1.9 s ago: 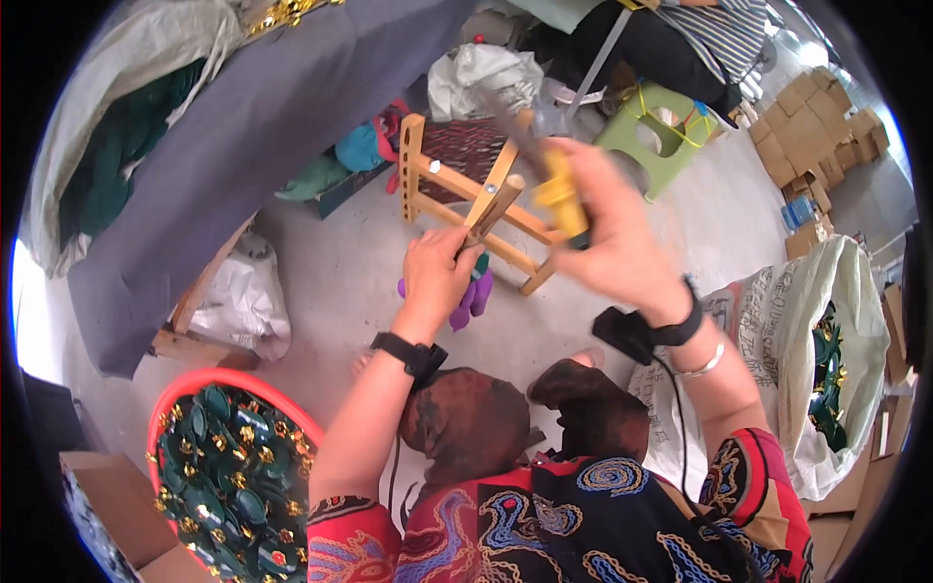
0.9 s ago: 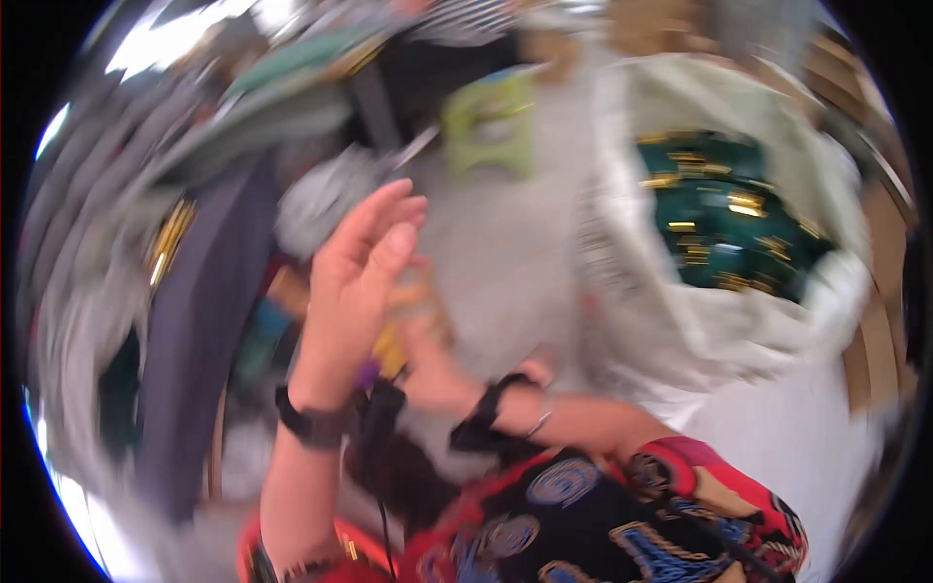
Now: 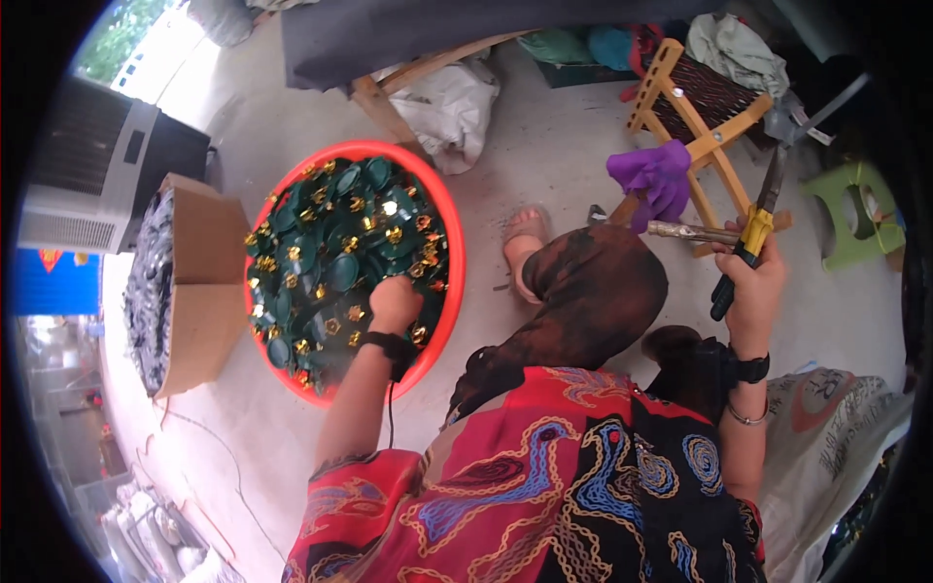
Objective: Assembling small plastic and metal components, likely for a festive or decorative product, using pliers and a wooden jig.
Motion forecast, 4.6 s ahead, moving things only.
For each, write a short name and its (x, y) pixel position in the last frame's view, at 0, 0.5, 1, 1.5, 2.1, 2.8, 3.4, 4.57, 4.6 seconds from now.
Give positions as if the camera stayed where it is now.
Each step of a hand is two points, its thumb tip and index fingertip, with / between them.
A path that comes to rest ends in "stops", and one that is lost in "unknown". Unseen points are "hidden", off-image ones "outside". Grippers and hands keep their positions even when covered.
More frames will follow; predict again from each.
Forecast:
yellow-handled pliers: (754, 233) (748, 260) (808, 218) (728, 134) (800, 148) (798, 208) (792, 250) (818, 204) (817, 195)
wooden stick: (697, 233) (706, 253) (775, 195) (746, 170) (718, 149) (730, 192) (738, 237) (759, 169) (758, 162)
green disc with gold holder: hidden (503, 164) (686, 167) (693, 179) (687, 173) hidden hidden hidden hidden
left hand: (415, 297)/(404, 295) (492, 157)/(495, 147) (677, 172)/(692, 150) (690, 172)/(695, 150) (685, 169)/(687, 157) unknown
right hand: (726, 256)/(738, 219) (719, 268)/(744, 246) (782, 228)/(806, 189) (736, 163)/(743, 120) (781, 179)/(796, 132) (722, 237)/(735, 232) (759, 267)/(777, 232) (778, 218)/(802, 172) (780, 212)/(803, 164)

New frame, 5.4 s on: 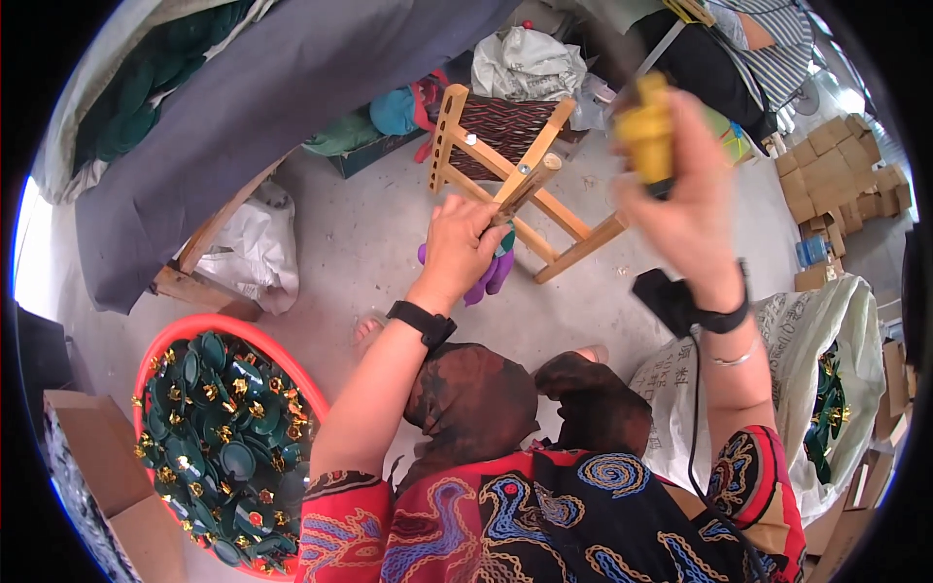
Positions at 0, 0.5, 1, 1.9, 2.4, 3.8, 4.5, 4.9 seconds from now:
yellow-handled pliers: (646, 128) (604, 172) (630, 263) (611, 264) (591, 273) (734, 128) (610, 203) (614, 229)
wooden stick: (526, 189) (524, 193) (598, 268) (550, 287) (530, 304) (511, 182) (566, 217) (559, 252)
green disc with gold holder: (503, 238) (499, 235) (581, 231) hidden hidden hidden hidden hidden
green disc with gold holder: hidden hidden hidden hidden hidden (502, 232) (468, 208) (881, 332)
left hand: (503, 231)/(502, 211) (497, 228)/(496, 210) (589, 217)/(586, 201) (225, 416)/(214, 400) (302, 459)/(294, 454) (499, 225)/(486, 222) (463, 209)/(466, 192) (889, 322)/(878, 303)
right hand: (629, 170)/(634, 95) (586, 223)/(588, 157) (598, 277)/(625, 249) (592, 298)/(591, 250) (571, 312)/(568, 262) (663, 169)/(684, 97) (581, 234)/(610, 192) (537, 304)/(562, 267)

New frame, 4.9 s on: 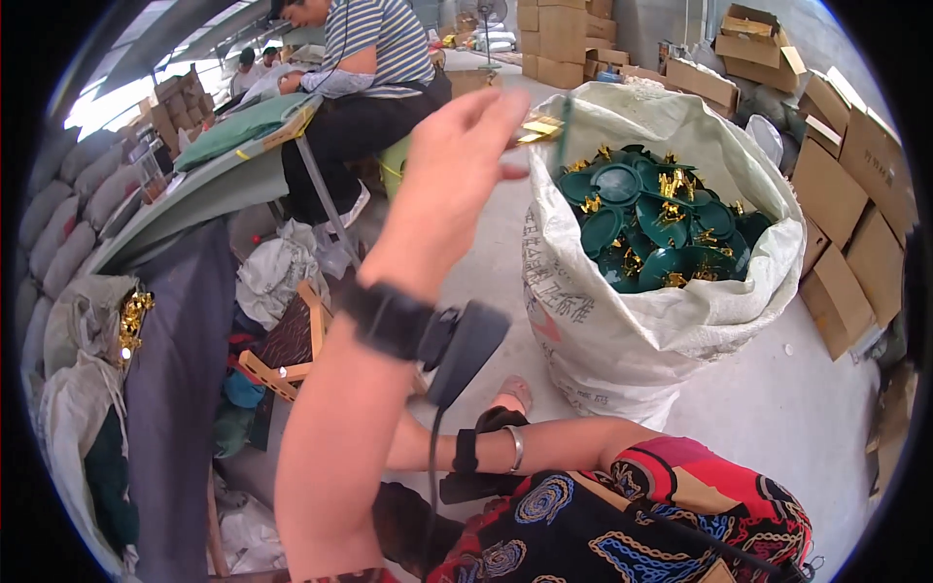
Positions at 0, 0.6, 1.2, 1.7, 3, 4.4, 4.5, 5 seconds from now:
yellow-handled pliers: (341, 375) (367, 388) (364, 400) (321, 357) (281, 415) (358, 403) (355, 411) (372, 385)
wooden stick: (333, 418) (363, 441) (356, 449) (305, 395) hidden (356, 450) (355, 458) (365, 435)
left hand: (527, 121)/(525, 120) outside outside (330, 446)/(328, 422) (324, 420)/(317, 416) outside outside outside
right hand: (363, 448)/(353, 417) (382, 426)/(354, 399) (375, 437)/(351, 404) (328, 395)/(303, 352) (300, 417)/(269, 398) (373, 432)/(346, 408) (372, 440)/(345, 416) (384, 418)/(358, 387)

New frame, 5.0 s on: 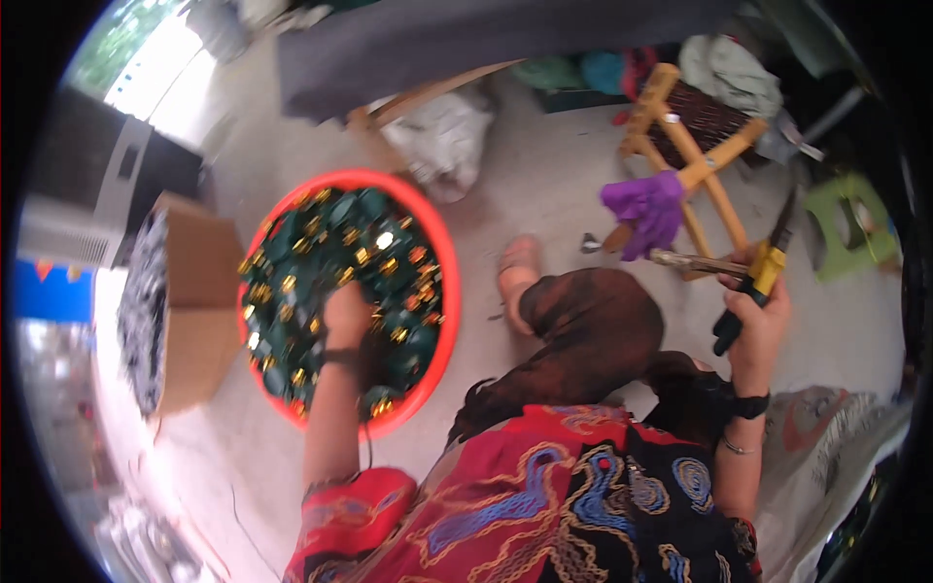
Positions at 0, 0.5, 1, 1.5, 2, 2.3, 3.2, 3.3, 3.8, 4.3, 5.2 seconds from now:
yellow-handled pliers: (765, 270) (789, 195) (714, 161) (765, 206) (703, 174) (794, 248) (739, 260) (734, 259) (753, 260) (756, 260) (747, 188)
wooden stick: (700, 264) (742, 178) (695, 176) (697, 168) (728, 207) (747, 235) (692, 268) (685, 272) (698, 272) (701, 274) (725, 173)
left hand: (366, 297)/(364, 288) (659, 186)/(658, 168) (671, 187)/(676, 166) (680, 197)/(677, 186) (668, 197)/(670, 188) (665, 183)/(674, 165) (436, 222)/(426, 205) (387, 289)/(372, 281) (388, 322)/(385, 322) (393, 327)/(389, 328) (666, 176)/(668, 175)
right hand: (735, 292)/(751, 246) (762, 220)/(777, 161) (717, 193)/(723, 147) (785, 235)/(792, 187) (701, 200)/(718, 155) (765, 247)/(799, 238) (713, 279)/(734, 249) (707, 280)/(725, 247) (718, 281)/(736, 240) (721, 282)/(738, 240) (730, 198)/(761, 155)

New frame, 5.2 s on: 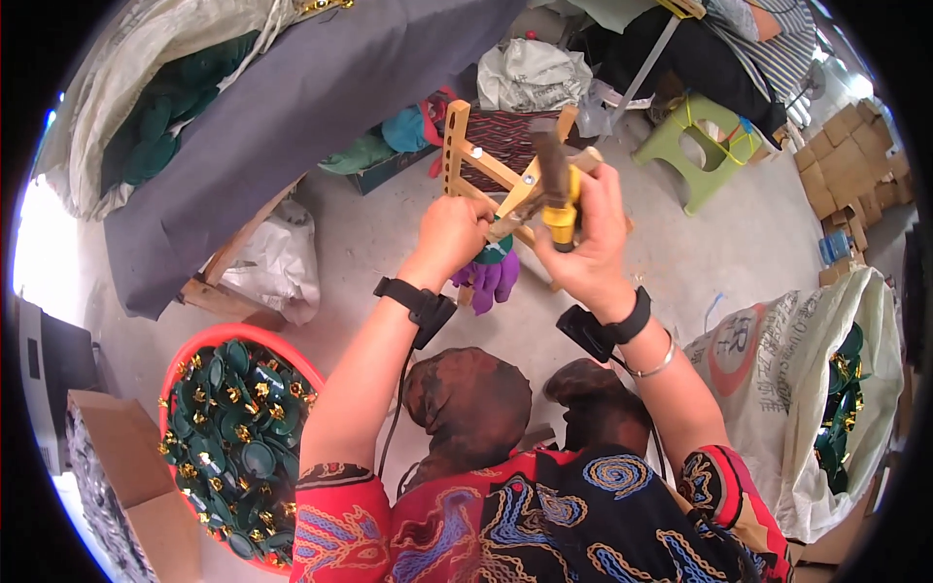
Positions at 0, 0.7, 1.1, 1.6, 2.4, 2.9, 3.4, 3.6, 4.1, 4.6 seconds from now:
yellow-handled pliers: (560, 211) (529, 217) (513, 221) (512, 210) (530, 272) (548, 288) (545, 292) (547, 290) (545, 290) (584, 264)
wooden stick: (531, 208) (520, 199) (515, 194) (519, 179) (493, 198) (495, 202) (502, 205) (502, 204) (498, 204) (521, 194)
green disc with gold holder: (494, 245) (493, 243) (494, 246) (501, 238) (498, 240) (497, 241) (501, 244) (502, 241) (500, 242) (514, 236)
left hand: (484, 224)/(486, 222) (472, 233)/(483, 224) (475, 242)/(485, 227) (481, 231)/(489, 211) (486, 237)/(489, 230) (493, 241)/(490, 230) (496, 242)/(497, 229) (496, 240)/(493, 232) (496, 238)/(490, 232) (509, 229)/(502, 218)

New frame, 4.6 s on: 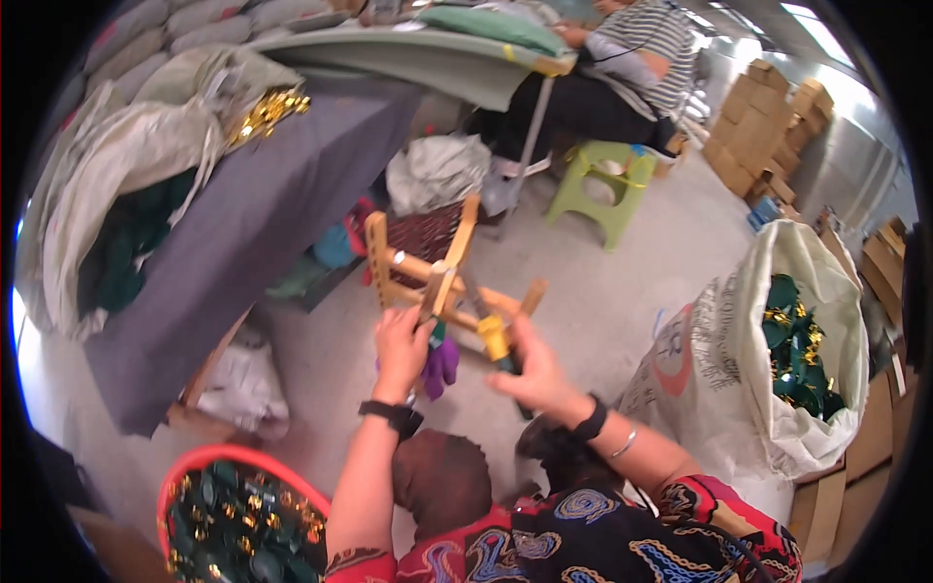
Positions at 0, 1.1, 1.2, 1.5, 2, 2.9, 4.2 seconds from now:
yellow-handled pliers: (493, 337) (431, 317) (426, 317) (504, 277) (493, 304) (476, 347) (472, 346)
wooden stick: (433, 294) (439, 287) (435, 287) (463, 306) hidden hidden hidden
green disc with gold holder: (436, 331) (434, 339) (433, 339) (408, 335) (802, 298) hidden hidden
left hand: (430, 326)/(423, 319) (428, 331)/(424, 325) (429, 330)/(424, 324) (404, 341)/(398, 318) (815, 267)/(794, 243) (480, 323)/(491, 320) (481, 322)/(479, 325)
right hand: (480, 380)/(486, 320) (442, 340)/(430, 293) (437, 343)/(423, 299) (481, 312)/(490, 268) (484, 389)/(485, 355) (482, 382)/(504, 310) (794, 330)/(793, 299)

